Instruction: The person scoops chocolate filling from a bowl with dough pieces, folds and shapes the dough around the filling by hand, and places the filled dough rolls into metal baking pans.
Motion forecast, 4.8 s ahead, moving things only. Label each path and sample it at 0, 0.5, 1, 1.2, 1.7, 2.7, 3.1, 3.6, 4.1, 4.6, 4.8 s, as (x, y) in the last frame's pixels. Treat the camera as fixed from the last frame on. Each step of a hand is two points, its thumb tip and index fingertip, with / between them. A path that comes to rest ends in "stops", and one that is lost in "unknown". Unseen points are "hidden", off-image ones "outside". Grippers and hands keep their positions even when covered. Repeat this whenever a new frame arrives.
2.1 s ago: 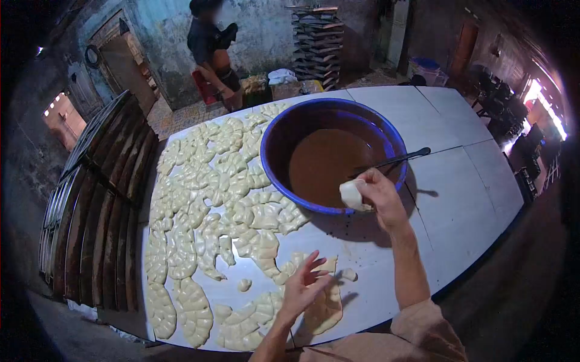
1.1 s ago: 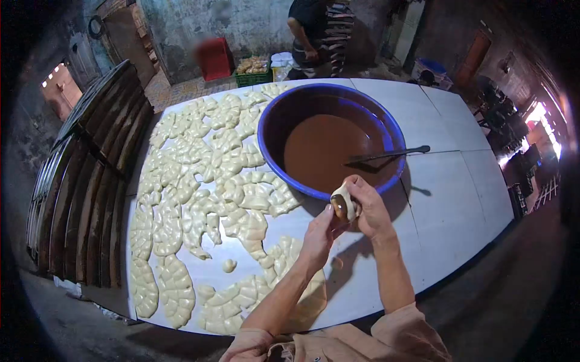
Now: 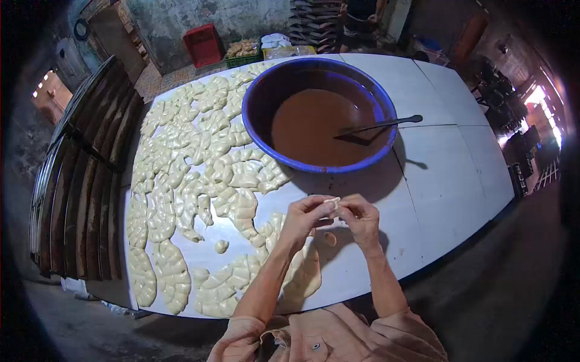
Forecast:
pale dough piece (filled roll): (333, 208) (337, 218) (332, 233) (333, 235) (335, 237) (340, 240) stops
pale dough piece (filled roll): (192, 234) (192, 234) (192, 234) (192, 234) (192, 234) (189, 223) (187, 223) (192, 223) (202, 234) (249, 233) (266, 223)
left hand: (331, 203)/(334, 199) (332, 207)/(337, 208) (325, 243)/(319, 230) (330, 243)/(325, 233) (280, 256)/(271, 244) (178, 230)/(175, 220) (183, 232)/(176, 210) (187, 231)/(187, 221) (200, 244)/(189, 219) (237, 240)/(238, 224) (260, 230)/(239, 197)
right hand: (340, 209)/(339, 202) (344, 212)/(343, 209) (343, 230)/(341, 225) (341, 230)/(337, 227) (295, 229)/(297, 220) (188, 228)/(191, 221) (181, 227)/(185, 220) (188, 229)/(187, 221) (191, 230)/(193, 225) (245, 232)/(251, 224) (262, 232)/(267, 221)

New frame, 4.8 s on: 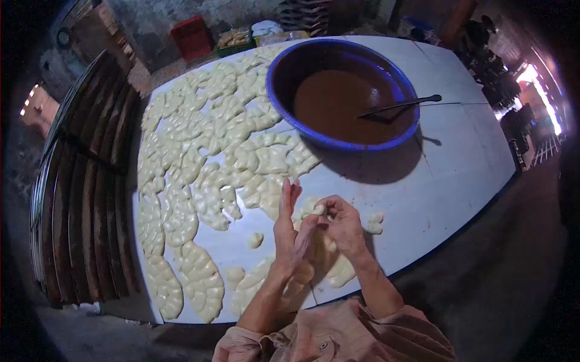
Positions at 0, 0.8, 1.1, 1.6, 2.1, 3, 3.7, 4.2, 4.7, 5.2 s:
pale dough piece (filled roll): (314, 208) (351, 139) (366, 128) (366, 179) (359, 184) (375, 200) (387, 217) (387, 228) stops
left hand: (318, 216)/(287, 183) (341, 203)/(335, 192) (353, 189)/(350, 178) (349, 181)/(355, 177) (350, 184)/(349, 173) (377, 194)/(379, 190) (386, 204)/(384, 207) (373, 234)/(382, 216) (377, 241)/(382, 205) (290, 246)/(280, 236)
right hand: (314, 218)/(316, 206) (353, 138)/(351, 138) (360, 117)/(357, 121) (380, 169)/(375, 162) (362, 197)/(366, 172) (384, 198)/(388, 187) (400, 221)/(399, 212) (393, 233)/(393, 222) (388, 238)/(392, 217) (338, 239)/(339, 231)

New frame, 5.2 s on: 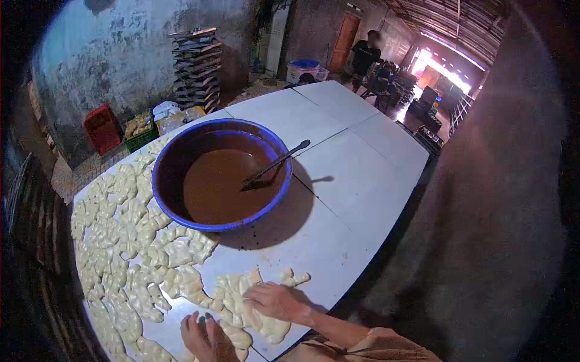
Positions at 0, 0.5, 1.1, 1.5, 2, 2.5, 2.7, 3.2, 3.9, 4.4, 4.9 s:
pale dough piece (filled roll): (186, 355) (186, 355) (186, 355) (186, 355) outside (189, 348) (188, 341) (185, 341) (194, 336) (212, 317) (245, 298)
small round dough ball: (189, 323) (189, 323) (181, 324) (190, 313) (185, 310) stops
left hand: (211, 321)/(200, 315) (196, 335)/(183, 329) (175, 332)/(173, 324) (173, 357)/(164, 349) outside/(161, 361) (183, 361)/(176, 356) (188, 359)/(156, 344) (190, 355)/(170, 341) (188, 352)/(176, 341) (204, 327)/(200, 318) (246, 301)/(215, 272)
right hand: (251, 304)/(248, 298) (200, 324)/(198, 316) (184, 335)/(173, 322) (187, 328)/(179, 315) outside/(175, 353) (185, 352)/(184, 343) (179, 350)/(179, 341) (174, 346)/(176, 342) (186, 348)/(182, 339) (204, 321)/(201, 313) (242, 292)/(238, 286)

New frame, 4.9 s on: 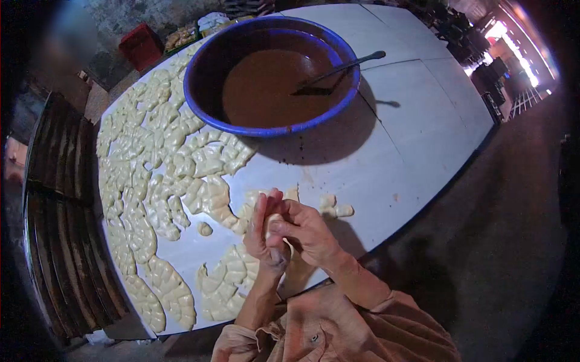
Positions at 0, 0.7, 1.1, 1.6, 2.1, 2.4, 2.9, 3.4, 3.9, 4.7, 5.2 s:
pale dough piece (filled roll): (328, 201) (328, 201) (328, 201) (328, 201) (328, 201) (328, 201) (328, 201) (328, 201) (321, 209) (306, 225) (95, 309)
pale dough piece (filled roll): (344, 211) (344, 211) (344, 211) (344, 211) (344, 211) (344, 211) (344, 211) (344, 211) (344, 212) (324, 219) (103, 311)
pale dough piece (filled roll): (275, 228) (285, 121) (290, 105) (317, 161) (321, 168) (317, 182) (332, 186) (345, 194) (343, 202) (314, 220) (91, 308)
small filled dough roll: (329, 212) (329, 212) (329, 212) (329, 212) (329, 212) (329, 212) (329, 212) (331, 213) (332, 214) (311, 228) (102, 309)
left hand: (275, 238)/(244, 190) (268, 203)/(265, 193) (288, 159)/(295, 151) (295, 165)/(302, 164) (321, 170)/(316, 160) (317, 165)/(317, 163) (334, 182)/(341, 176) (336, 201)/(325, 177) (323, 210)/(335, 189) (298, 238)/(292, 221) (91, 340)/(68, 323)
right hand: (274, 223)/(270, 213) (285, 122)/(285, 121) (278, 87)/(278, 93) (323, 172)/(320, 150) (323, 175)/(321, 166) (327, 196)/(321, 174) (339, 179)/(344, 174) (355, 199)/(351, 191) (345, 223)/(343, 193) (308, 238)/(305, 222) (95, 338)/(81, 324)

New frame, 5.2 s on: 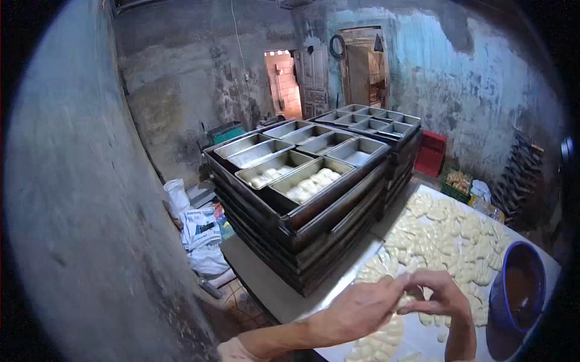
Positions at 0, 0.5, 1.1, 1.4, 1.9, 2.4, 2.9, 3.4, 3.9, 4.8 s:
pale dough piece (filled roll): (429, 302) (274, 134) (284, 161) (286, 160) (289, 157) (290, 160) stops
pale dough piece (filled roll): (440, 313) (273, 136) (280, 162) (282, 162) (284, 162) (285, 168) (281, 156) hidden hidden (281, 156)
pale dough piece (filled roll): (442, 302) (287, 129) (291, 160) (293, 160) (296, 160) (298, 162) stops
small filled dough roll: (429, 311) (269, 139) (275, 163) (276, 162) (278, 162) (282, 166) (275, 154) hidden hidden (276, 152)
left hand: (395, 308)/(405, 273) (271, 143)/(272, 115) (271, 155)/(270, 141) (272, 166)/(266, 163) (264, 173)/(260, 172) (268, 175)/(261, 171) (272, 161)/(271, 159) (271, 167)/(274, 166) (271, 163)/(277, 161) (276, 160)/(273, 162)
right hand: (401, 314)/(404, 291) (279, 143)/(284, 133) (290, 170)/(280, 162) (288, 169)/(281, 163) (292, 165)/(281, 156) (292, 165)/(296, 161) (295, 156)/(294, 152) (287, 166)/(293, 167) (289, 168)/(291, 170) (300, 148)/(300, 145)

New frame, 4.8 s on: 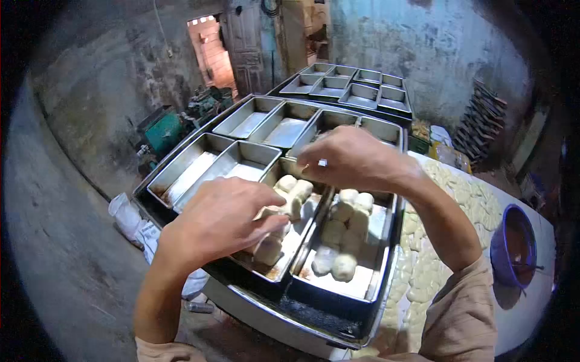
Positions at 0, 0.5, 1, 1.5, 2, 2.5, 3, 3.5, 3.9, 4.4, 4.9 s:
pale dough piece (filled roll): (294, 208) (305, 222) hidden hidden hidden hidden hidden hidden hidden hidden hidden
small filled dough roll: (280, 201) (292, 216) hidden hidden hidden hidden hidden hidden hidden hidden hidden
oblong pale dough piece: hidden hidden (459, 289) (459, 289) (458, 289) (471, 291) (467, 286) (467, 292) (468, 291) (487, 291) (480, 298)
left hand: (284, 218)/(272, 211) (230, 248)/(231, 207) outside (452, 326)/(447, 315) (461, 298)/(457, 291) (466, 295)/(465, 285) (467, 292)/(463, 278) (462, 299)/(463, 286) (467, 296)/(469, 284) (458, 300)/(463, 280) (481, 300)/(479, 293)
right hand: (314, 172)/(308, 164) (493, 221)/(490, 218) (500, 311)/(499, 311) (475, 309)/(473, 306) (462, 283)/(463, 276) (478, 285)/(476, 279) (469, 290)/(468, 285) (472, 293)/(470, 290) (471, 291)/(468, 289) (493, 288)/(489, 282) (485, 296)/(485, 292)

